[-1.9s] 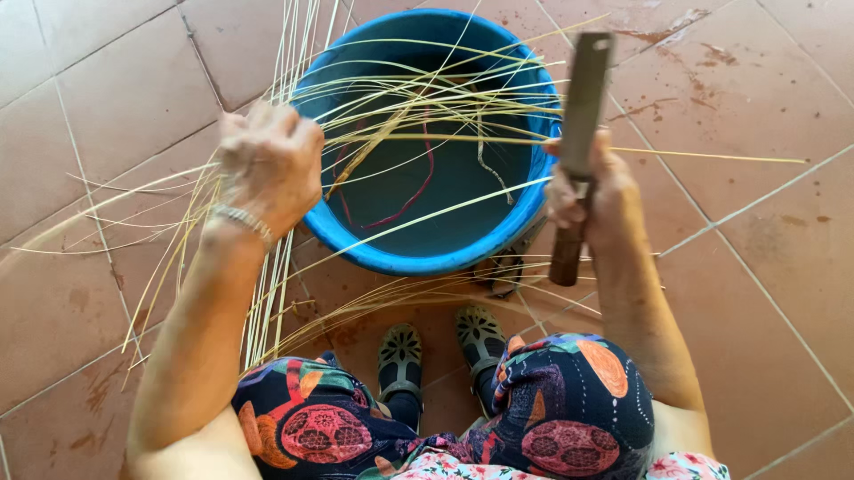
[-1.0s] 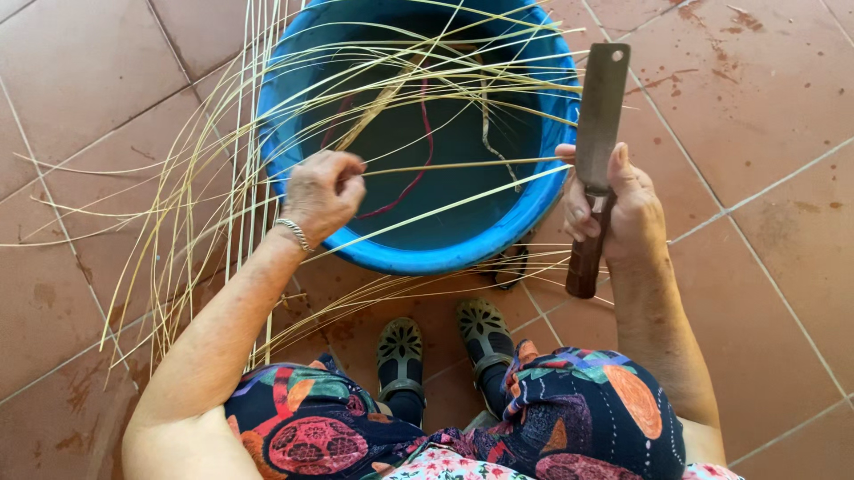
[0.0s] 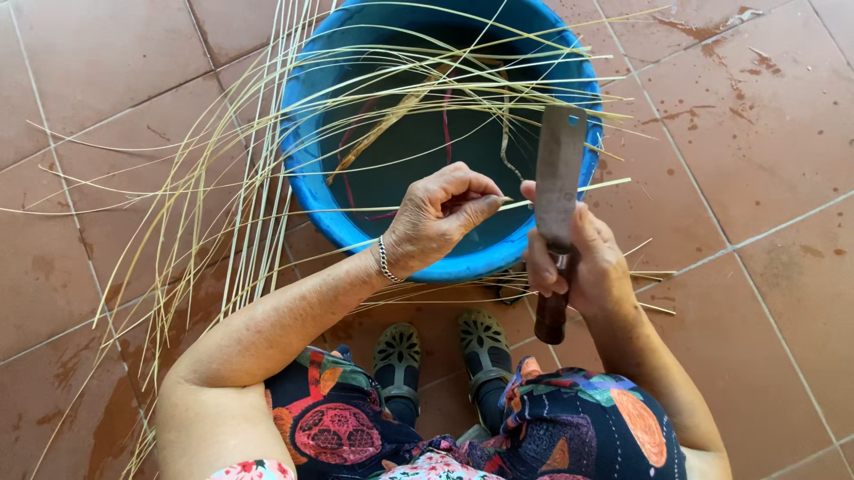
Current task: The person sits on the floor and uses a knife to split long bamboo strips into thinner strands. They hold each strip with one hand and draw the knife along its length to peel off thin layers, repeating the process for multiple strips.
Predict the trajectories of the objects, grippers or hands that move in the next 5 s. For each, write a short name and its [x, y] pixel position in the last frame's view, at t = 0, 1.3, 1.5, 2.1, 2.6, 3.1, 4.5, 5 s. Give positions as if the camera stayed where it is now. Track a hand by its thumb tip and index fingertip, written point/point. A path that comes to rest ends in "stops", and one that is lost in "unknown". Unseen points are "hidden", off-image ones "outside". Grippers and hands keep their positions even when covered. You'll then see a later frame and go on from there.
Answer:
cleaver knife with wooden handle: [556, 224] [545, 236] [545, 235] [542, 236] [536, 238] [549, 235] stops
long thin bamboo strip: [400, 208] [402, 220] [402, 222] [400, 220] [400, 227] [394, 219] stops
left hand: [498, 210]/[498, 202] [506, 218]/[502, 213] [504, 218]/[502, 215] [507, 219]/[502, 216] [508, 224]/[503, 221] [490, 227]/[488, 221] [487, 208]/[484, 204] [489, 210]/[486, 206]
right hand: [584, 206]/[525, 192] [571, 220]/[515, 205] [570, 220]/[513, 206] [570, 224]/[513, 207] [563, 228]/[513, 215] [579, 218]/[510, 210] [584, 197]/[512, 187] [582, 199]/[509, 194]

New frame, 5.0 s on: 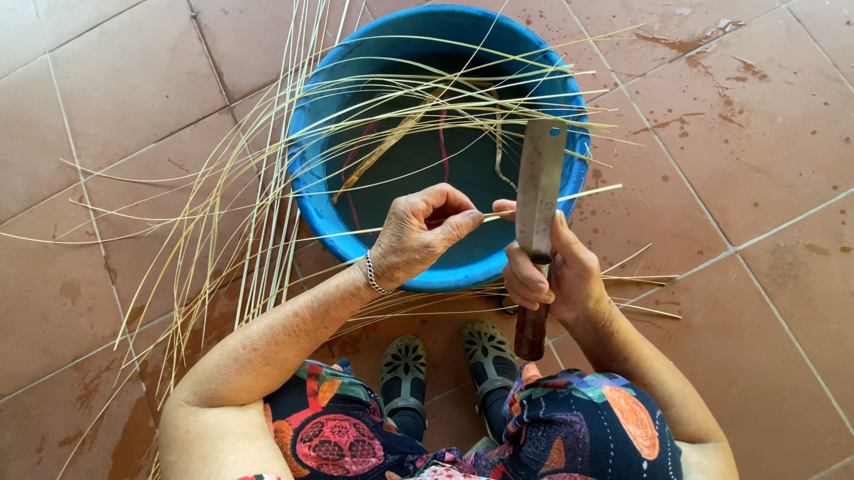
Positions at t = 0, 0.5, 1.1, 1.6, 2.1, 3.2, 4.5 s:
cleaver knife with wooden handle: [536, 239] [536, 240] [524, 247] [520, 246] [522, 235] [517, 241] hidden
long thin bamboo strip: [380, 231] [380, 235] [383, 232] [385, 233] [379, 239] [384, 244] [311, 299]
left hand: [477, 221]/[475, 217] [478, 224]/[475, 220] [485, 224]/[478, 225] [488, 228]/[479, 228] [483, 222]/[480, 221] [486, 230]/[477, 233] outside/[429, 477]
right hand: [565, 207]/[496, 205] [565, 208]/[495, 207] [549, 216]/[488, 214] [545, 220]/[493, 218] [550, 212]/[500, 213] [546, 212]/[492, 227] outside

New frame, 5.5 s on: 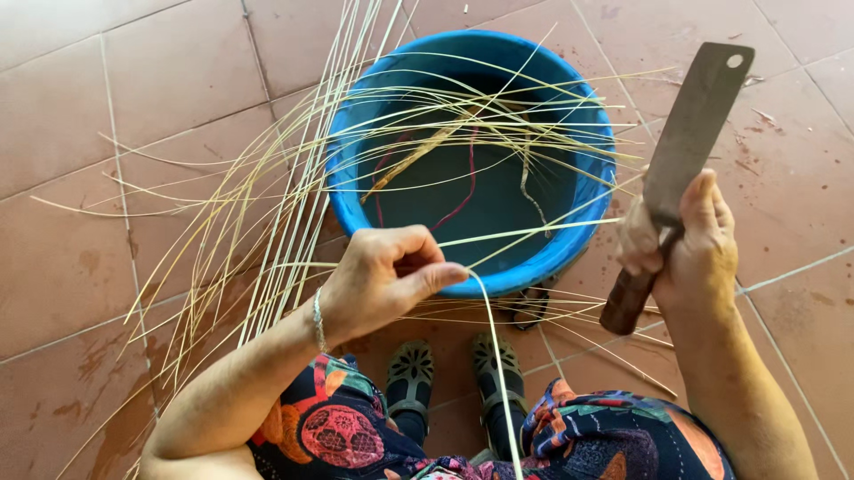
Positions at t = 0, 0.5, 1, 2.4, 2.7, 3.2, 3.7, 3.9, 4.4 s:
cleaver knife with wooden handle: [674, 187] [677, 176] [527, 236] [637, 209] [731, 224] [688, 249] [638, 245] [660, 239] [707, 226]
long thin bamboo strip: [460, 271] [460, 220] [488, 213] [455, 197] [380, 143] [322, 84] hidden hidden hidden
long pale bamboo strip: [454, 243] [454, 243] [454, 243] [454, 243] [454, 243] [454, 243] [529, 186] [528, 212] [422, 156]
thin curled bamboo shaving: [554, 223] [563, 184] [572, 186] [724, 224] [776, 171] [733, 210] stops
left hand: [460, 277]/[437, 274] [451, 224]/[435, 224] [481, 215]/[459, 218] [442, 204]/[440, 204] [402, 145]/[398, 151] [383, 92]/[383, 95] [447, 225]/[446, 217] [448, 248]/[446, 245] [346, 173]/[343, 171]
right hand: [715, 177]/[653, 192] [718, 151]/[677, 153] [547, 208]/[504, 209] [667, 181]/[640, 193] [784, 207]/[736, 207] [724, 230]/[675, 229] [669, 222]/[642, 220] [695, 222]/[664, 205] [749, 216]/[708, 201]

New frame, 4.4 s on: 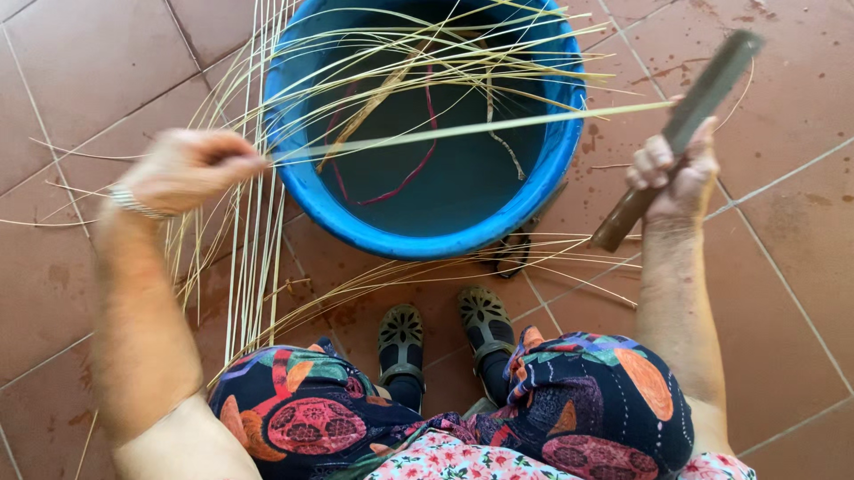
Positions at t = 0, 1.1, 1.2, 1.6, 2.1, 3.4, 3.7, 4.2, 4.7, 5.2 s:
cleaver knife with wooden handle: [675, 140] [724, 209] [720, 209] [715, 172] [587, 186] [623, 126] [558, 124] [660, 159] [744, 182] [694, 151]
long yellowish bamboo strip: hidden [482, 257] [482, 257] [495, 262] [429, 191] [424, 73] [424, 73] hidden hidden hidden
long curved bamboo strip: hidden hidden hidden hidden hidden hidden hidden hidden [504, 251] [409, 191]
left hand: [263, 164]/[261, 161] [471, 289]/[485, 273] [483, 283]/[488, 271] [499, 265]/[504, 255] [427, 199]/[436, 188] unknown
right hand: [720, 121]/[674, 111] [781, 190]/[741, 187] [776, 187]/[735, 184] [771, 148]/[721, 158] [617, 155]/[548, 166] [667, 81]/[618, 93] [575, 80]/[540, 95] [687, 123]/[667, 153] [803, 156]/[753, 189] [744, 129]/[688, 120]

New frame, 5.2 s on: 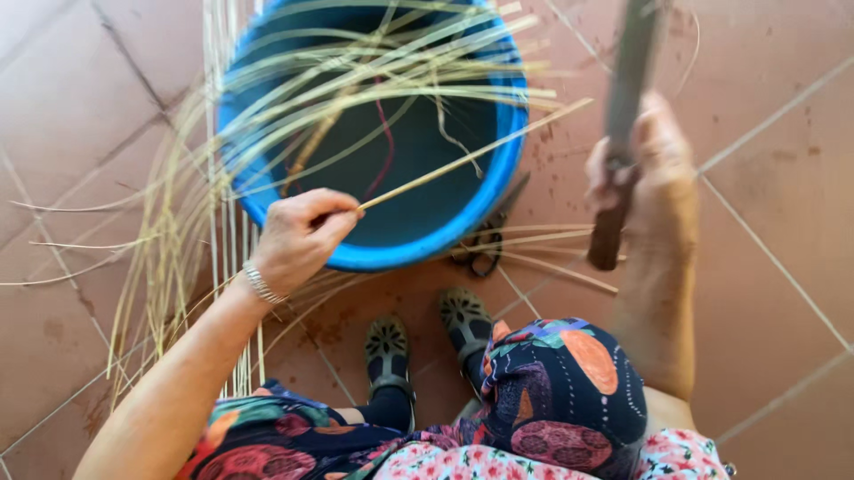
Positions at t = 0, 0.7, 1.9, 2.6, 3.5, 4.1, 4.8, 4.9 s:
cleaver knife with wooden handle: [623, 133] [417, 199] [665, 184] [597, 134] [597, 143] [441, 186] [451, 195] [440, 204]
long curved bamboo strip: [358, 208] [227, 286] [334, 225] [324, 240] [138, 207] [197, 225] [246, 245] [218, 263]
left hand: [353, 217]/[357, 212] [380, 196]/[380, 192] [321, 235]/[332, 238] [322, 251]/[334, 259] outside outside [219, 232]/[210, 229] [308, 209]/[313, 200]
right hand: [662, 107]/[616, 102] [431, 167]/[386, 175] [721, 112]/[693, 133] [636, 109]/[577, 110] [619, 94]/[575, 100] [455, 152]/[399, 169] [460, 168]/[425, 170] [447, 180]/[415, 180]

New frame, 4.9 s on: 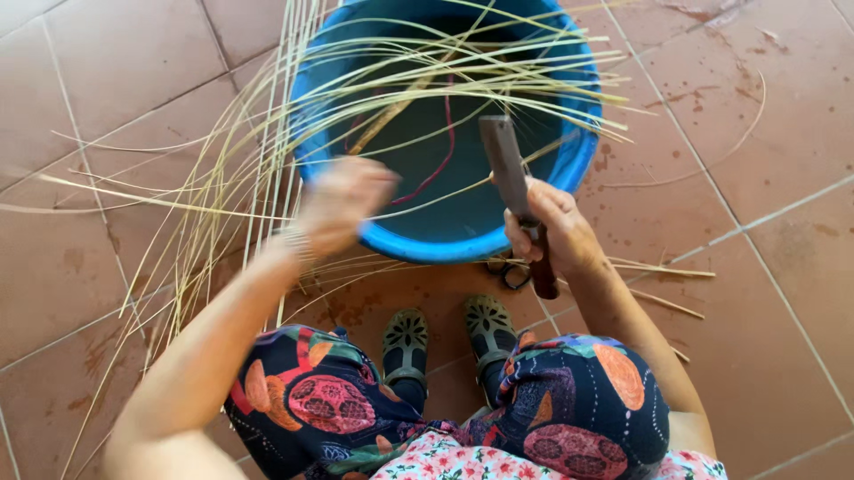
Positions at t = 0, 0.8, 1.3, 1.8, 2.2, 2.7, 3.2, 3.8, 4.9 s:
cleaver knife with wooden handle: [516, 207] [554, 201] [545, 213] [535, 222] [534, 223] [531, 226] [526, 225] [532, 226] [534, 223]
long curved bamboo strip: [294, 219] [272, 224] [254, 224] [255, 224] [255, 226] [254, 226] [255, 228] [255, 230] [261, 237]
left hand: [380, 188]/[385, 181] [455, 188]/[456, 188] [491, 197]/[493, 188] [496, 199]/[489, 196] [496, 202]/[491, 200] [497, 205]/[489, 206] [500, 210]/[494, 207] [491, 206]/[482, 207] [488, 211]/[481, 215]
right hand: [532, 185]/[494, 180] [577, 186]/[534, 167] [572, 189]/[518, 174] [557, 200]/[505, 186] [561, 207]/[507, 190] [557, 214]/[506, 197] [551, 210]/[512, 207] [556, 201]/[498, 199] [563, 203]/[498, 203]

